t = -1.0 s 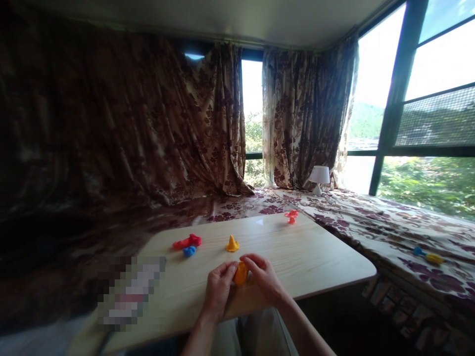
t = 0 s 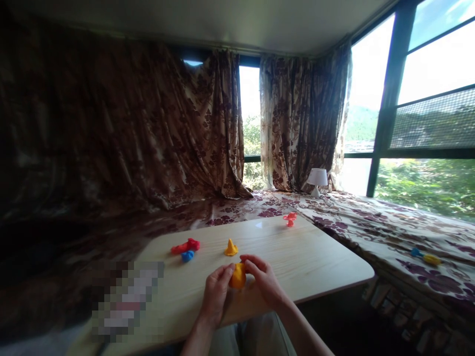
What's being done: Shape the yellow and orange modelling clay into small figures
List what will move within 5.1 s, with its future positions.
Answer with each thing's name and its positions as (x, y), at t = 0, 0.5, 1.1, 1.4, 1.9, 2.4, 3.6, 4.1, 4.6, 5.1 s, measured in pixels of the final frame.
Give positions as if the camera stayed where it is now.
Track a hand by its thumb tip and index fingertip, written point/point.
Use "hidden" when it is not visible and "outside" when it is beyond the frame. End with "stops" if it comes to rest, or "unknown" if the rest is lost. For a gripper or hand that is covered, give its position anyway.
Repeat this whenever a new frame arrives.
flattened yellow-orange clay piece: (237, 276) (237, 275) (236, 275) (238, 276) (238, 275) (237, 276) (236, 274) (240, 264) stops

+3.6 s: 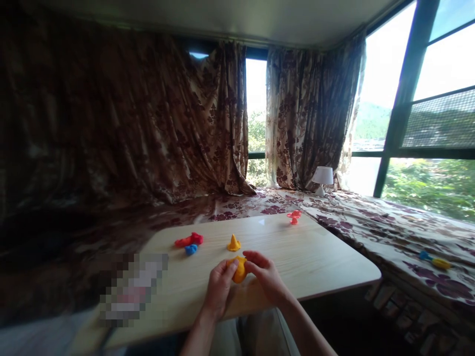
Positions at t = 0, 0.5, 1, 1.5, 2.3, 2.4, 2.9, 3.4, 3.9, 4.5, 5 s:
flattened yellow-orange clay piece: (239, 269) (243, 259) (243, 257) (243, 259) (245, 269) (243, 268) (237, 267) (235, 267) (229, 257) (233, 260) (233, 254)
left hand: (237, 260)/(240, 259) (244, 264)/(239, 256) (238, 256)/(237, 256) (238, 251)/(237, 255) (239, 253)/(247, 256) (239, 252)/(248, 258) (235, 251)/(243, 252) (236, 253)/(238, 253) (238, 256)/(238, 255) (229, 251)/(236, 247) (228, 251)/(229, 249)
right hand: (245, 262)/(244, 253) (248, 257)/(249, 249) (248, 255)/(245, 255) (246, 259)/(241, 258) (245, 260)/(242, 259) (246, 258)/(243, 255) (246, 260)/(242, 249) (226, 282)/(223, 248) (227, 259)/(222, 259) (228, 269)/(221, 250) (240, 253)/(236, 260)

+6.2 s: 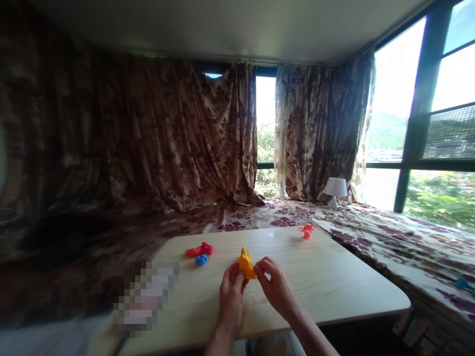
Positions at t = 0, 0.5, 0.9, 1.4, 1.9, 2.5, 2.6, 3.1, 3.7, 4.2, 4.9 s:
flattened yellow-orange clay piece: (247, 267) (250, 272) (248, 266) (250, 271) (250, 271) (253, 272) (248, 270) (247, 269) (246, 275) (242, 276) (245, 273)
left hand: (244, 270)/(239, 264) (249, 273)/(244, 266) (247, 269)/(244, 263) (253, 275)/(245, 265) (246, 268)/(244, 263) (247, 269)/(246, 266) (247, 270)/(246, 265) (248, 271)/(244, 265) (240, 267)/(245, 270) stops
right hand: (256, 265)/(254, 275) (255, 263)/(254, 274) (254, 265)/(250, 272) (258, 264)/(255, 277) (257, 268)/(254, 275) (256, 269)/(253, 272) (255, 269)/(253, 273) (254, 267)/(249, 273) (251, 264)/(247, 267) (248, 263)/(243, 268) (252, 262)/(252, 274)

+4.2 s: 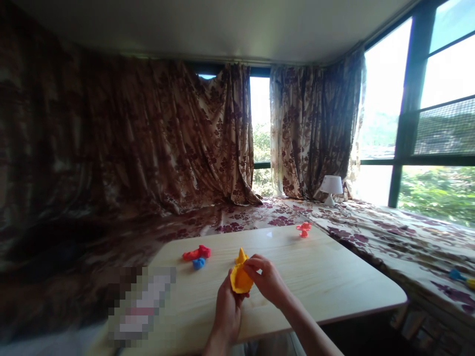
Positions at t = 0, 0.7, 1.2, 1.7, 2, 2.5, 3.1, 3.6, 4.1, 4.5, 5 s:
flattened yellow-orange clay piece: (240, 279) (244, 275) (244, 276) (246, 275) (247, 281) (249, 286) stops
right hand: (247, 265)/(242, 271) (251, 265)/(251, 277) (251, 261)/(249, 268) (252, 264)/(250, 272) (251, 267)/(249, 274) (250, 271)/(247, 278) (250, 273)/(247, 276) (258, 265)/(252, 279) (248, 276)/(251, 289) stops

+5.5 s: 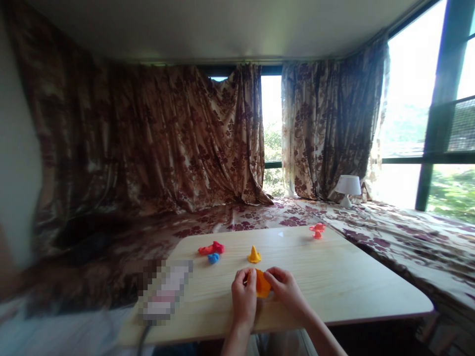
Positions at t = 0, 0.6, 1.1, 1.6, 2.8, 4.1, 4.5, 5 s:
left hand: (254, 269)/(255, 271) (253, 269)/(256, 271) (258, 269)/(257, 263) (261, 271)/(262, 271) stops

